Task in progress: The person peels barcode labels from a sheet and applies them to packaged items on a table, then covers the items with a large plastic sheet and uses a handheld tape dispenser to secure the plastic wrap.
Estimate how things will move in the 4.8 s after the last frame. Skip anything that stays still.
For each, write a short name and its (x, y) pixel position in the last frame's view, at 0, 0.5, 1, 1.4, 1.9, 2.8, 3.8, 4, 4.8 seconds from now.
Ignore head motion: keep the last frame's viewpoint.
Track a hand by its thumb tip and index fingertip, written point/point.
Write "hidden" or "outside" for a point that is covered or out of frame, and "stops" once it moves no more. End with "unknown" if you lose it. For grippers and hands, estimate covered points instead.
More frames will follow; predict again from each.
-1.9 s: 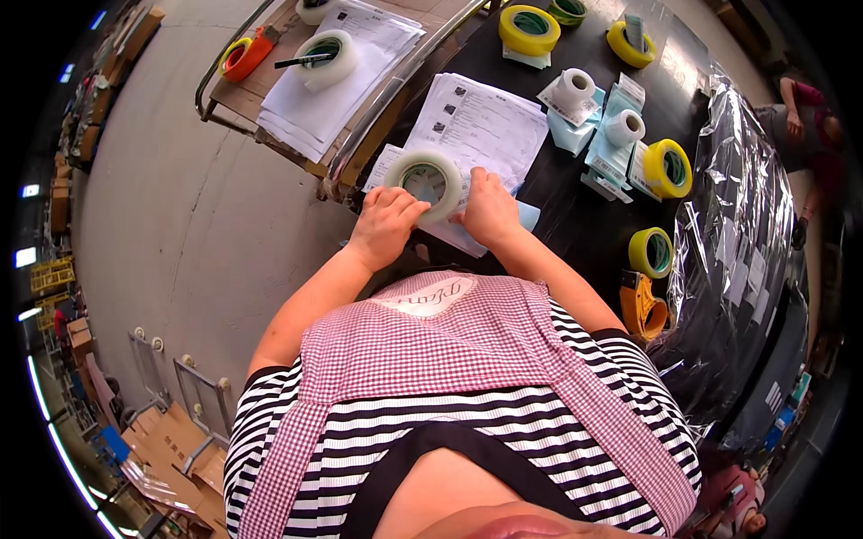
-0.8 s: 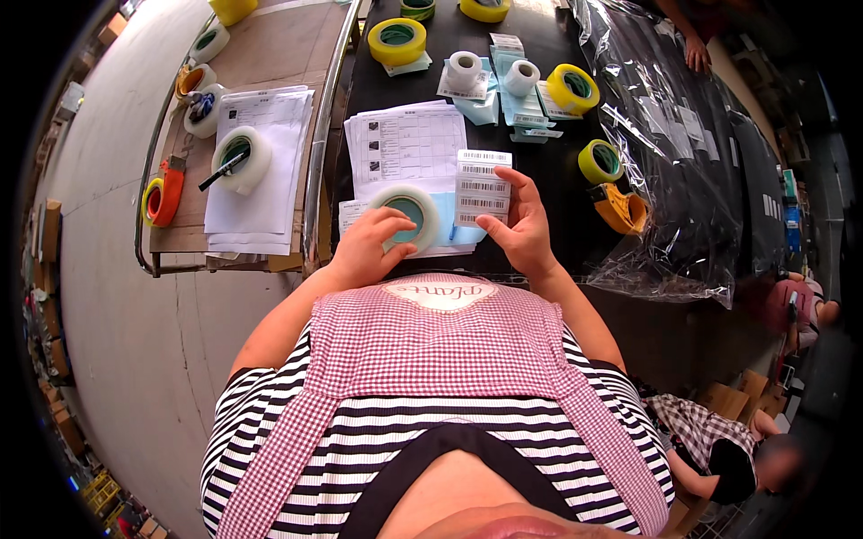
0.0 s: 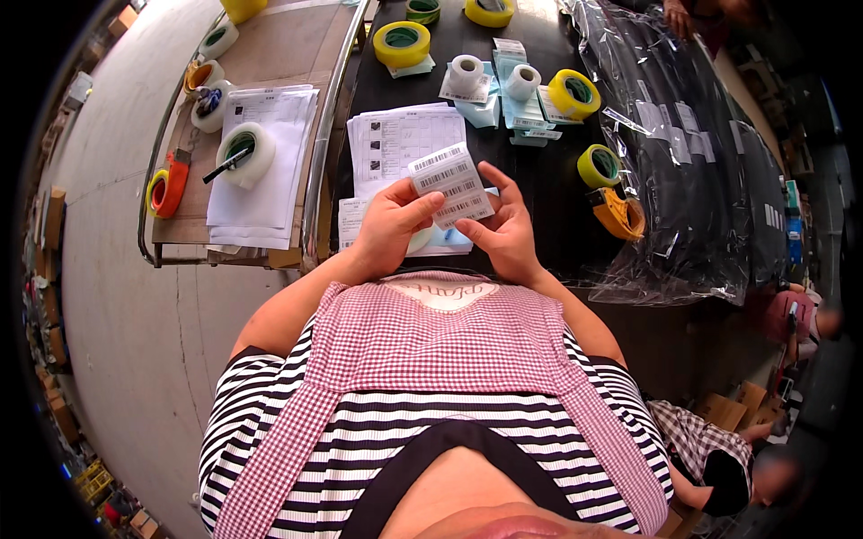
barcode label sheet with blue backing: (452, 186) (461, 208) (453, 177) (457, 174) (453, 182) (449, 186) (386, 207) stops
blue pen: hidden hidden hidden (440, 227) (440, 227) (440, 227) (461, 183) (490, 126) (488, 131)
left hand: (438, 193)/(443, 187) (422, 202)/(430, 170) (434, 192)/(433, 185) (429, 199)/(432, 191) (433, 193)/(432, 190) (432, 192)/(426, 195) (373, 209)/(376, 207) stops
right hand: (458, 226)/(476, 171) (490, 213)/(480, 176) (465, 203)/(466, 195) (476, 187)/(473, 187) (472, 193)/(471, 193) (469, 195)/(466, 193) (473, 175)/(471, 171) (470, 132)/(475, 131) (470, 131)/(477, 131)

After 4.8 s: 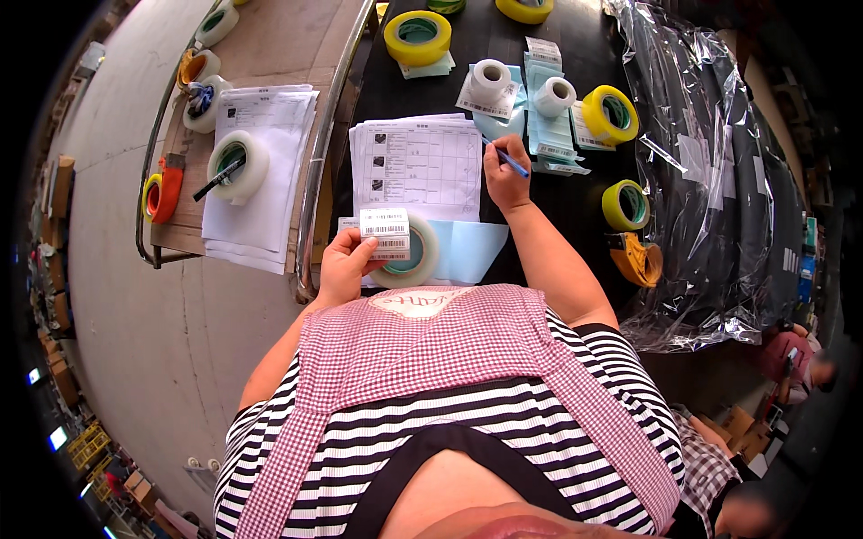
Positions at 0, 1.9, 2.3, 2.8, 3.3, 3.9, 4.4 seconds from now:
barcode label sheet with blue backing: (384, 234) (630, 417) (676, 408) (724, 338) (733, 307) (767, 292) (766, 272)
small barcode label: hidden hidden (687, 411) (743, 382) (751, 352) (778, 313) (786, 260)
left hand: (371, 237)/(374, 235) (643, 406)/(638, 404) (684, 396)/(679, 397) (731, 331)/(725, 330) (737, 299)/(733, 301) (770, 287)/(767, 288) (769, 268)/(767, 266)
right hand: (487, 150)/(495, 152) (644, 414)/(660, 411) (682, 416)/(689, 416) (732, 382)/(740, 383) (744, 353)/(747, 352) (775, 313)/(777, 312) (786, 262)/(787, 253)

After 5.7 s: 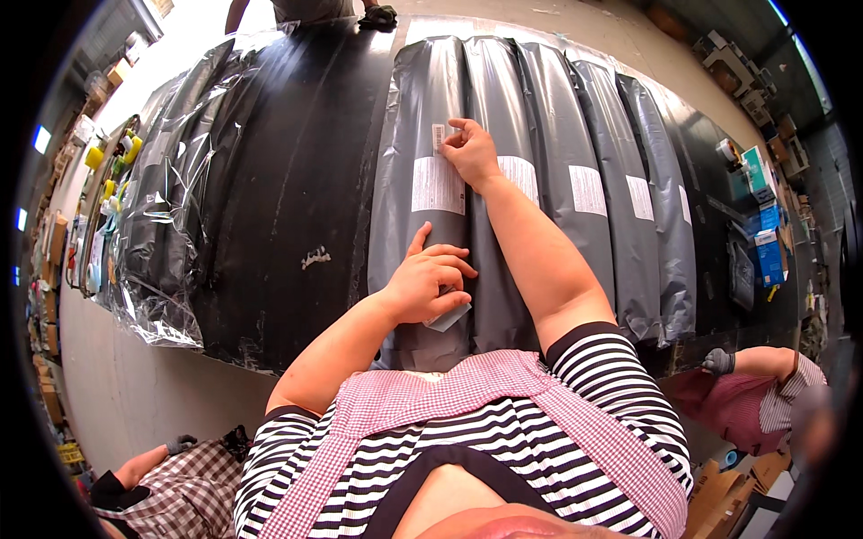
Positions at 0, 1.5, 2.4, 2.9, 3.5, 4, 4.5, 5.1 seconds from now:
barcode label sheet with blue backing: (449, 315) (465, 276) (469, 244) (494, 287) (494, 287) (493, 287) (524, 249) (574, 248)
small barcode label: hidden (483, 258) (517, 212) (514, 137) (508, 141) (502, 145) (520, 144) (520, 144)
left hand: (465, 299)/(450, 298) (476, 271)/(473, 238) (486, 230)/(460, 233) (518, 276)/(496, 259) (517, 275)/(497, 259) (517, 276)/(496, 261) (536, 226)/(519, 227) (583, 233)/(575, 229)
right hand: (440, 147)/(449, 123) (476, 277)/(481, 259) (522, 215)/(521, 216) (512, 147)/(514, 144) (509, 151)/(512, 150) (501, 131)/(523, 128) (537, 241)/(540, 223) (589, 245)/(590, 244)

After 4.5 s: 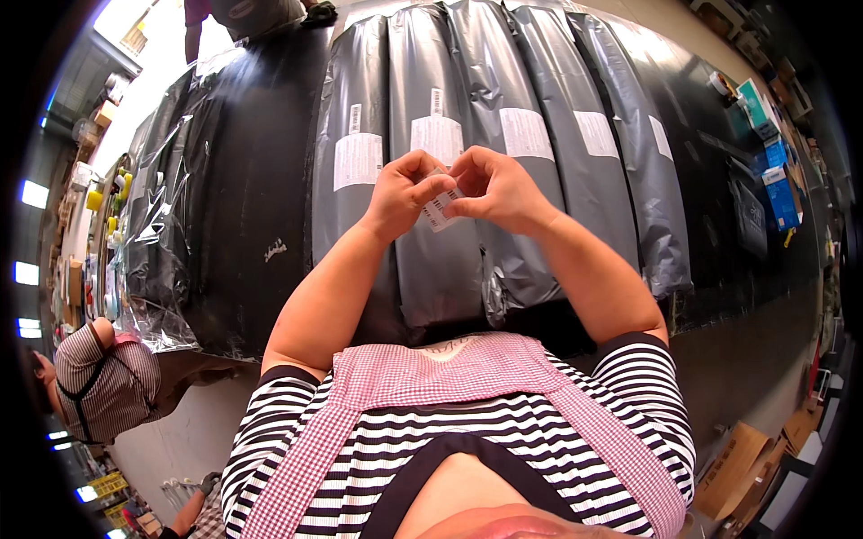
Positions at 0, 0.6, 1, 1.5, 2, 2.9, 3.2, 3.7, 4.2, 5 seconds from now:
barcode label sheet with blue backing: (441, 208) (504, 199) (504, 184) (515, 227) (517, 227) (520, 217) (528, 183) (563, 198) (602, 189) (594, 181)
small barcode label: hidden (525, 183) (544, 104) (516, 94) stops
left hand: (450, 182)/(433, 186) (511, 180)/(503, 177) (527, 170)/(500, 170) (537, 216)/(510, 204) (538, 215)/(512, 202) (537, 196)/(515, 191) (532, 165)/(521, 168) (561, 196)/(558, 189) (594, 194)/(596, 186) (598, 171)/(581, 177)
right hand: (450, 197)/(457, 178) (522, 193)/(525, 191) (538, 111)/(538, 110) (511, 101)/(514, 96) (511, 104)/(515, 99) (527, 72)/(533, 76) (530, 188)/(539, 182) (571, 206)/(579, 199) (606, 202)/(612, 198) (607, 181)/(612, 181)

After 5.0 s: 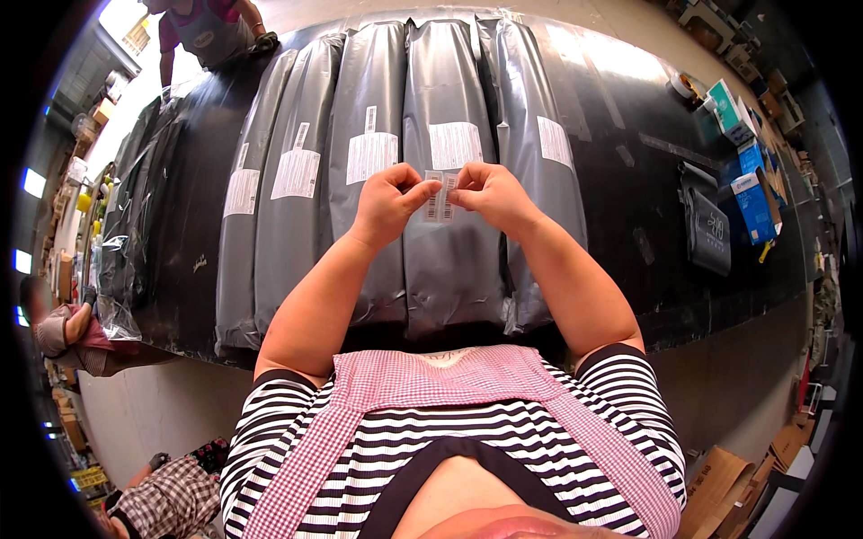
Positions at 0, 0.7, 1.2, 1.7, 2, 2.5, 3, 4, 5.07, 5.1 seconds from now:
barcode label sheet with blue backing: (434, 197) (456, 205) (457, 208) (458, 205) (458, 175) (486, 194) (555, 230) (544, 236) (577, 232) (585, 245)
small barcode label: (449, 197) (451, 107) stops
small barcode label: hidden (459, 197) (458, 199) (458, 196) (468, 174) (517, 189) (585, 113) (551, 106) (577, 118) (577, 118)
left hand: (436, 186)/(419, 194) (466, 191)/(463, 192) (468, 193)/(462, 195) (470, 189)/(464, 193) (456, 157)/(453, 157) (497, 178)/(481, 175) (555, 215)/(553, 212) (549, 225)/(545, 219) (576, 224)/(572, 222) (581, 232)/(578, 230)
right hand: (451, 195)/(460, 194) (453, 113)/(453, 106) (449, 122)/(453, 109) (452, 89)/(472, 82) (461, 159)/(468, 153) (504, 185)/(505, 187) (574, 117)/(573, 112) (537, 117)/(539, 107) (588, 244)/(585, 231) (586, 252)/(588, 237)

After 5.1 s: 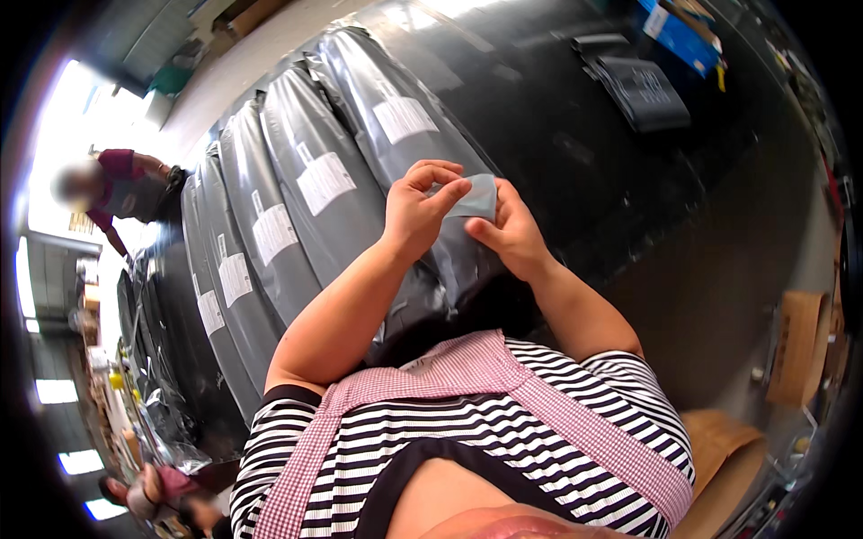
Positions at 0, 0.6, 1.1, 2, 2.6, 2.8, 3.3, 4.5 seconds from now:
barcode label sheet with blue backing: (472, 197) (562, 335) hidden hidden hidden hidden hidden hidden
long gray plastic package: (209, 313) (209, 313) (209, 313) (219, 313) (237, 305) stops
long gray plastic package: (235, 280) (235, 280) (235, 280) (248, 268) (263, 251) (262, 243) stops
long gray plastic package: (272, 236) (272, 236) (272, 236) (284, 228) (294, 206) (285, 202) stops
long gray plastic package: (403, 128) (403, 128) (403, 128) (371, 148) (371, 155) (334, 193) (334, 193) hidden
left hand: (459, 188)/(457, 187) (383, 364)/(388, 347) (361, 466)/(360, 455) (274, 385)/(246, 364) (291, 372)/(248, 377) (304, 408)/(283, 404) (335, 451)/(325, 444) (337, 501)/(329, 493)
right hand: (472, 206)/(472, 187) (574, 345)/(568, 333) (491, 331)/(504, 312) (440, 228)/(451, 151) (460, 188)/(451, 135) (423, 176)/(425, 132) (333, 358)/(305, 326) (303, 418)/(276, 397)

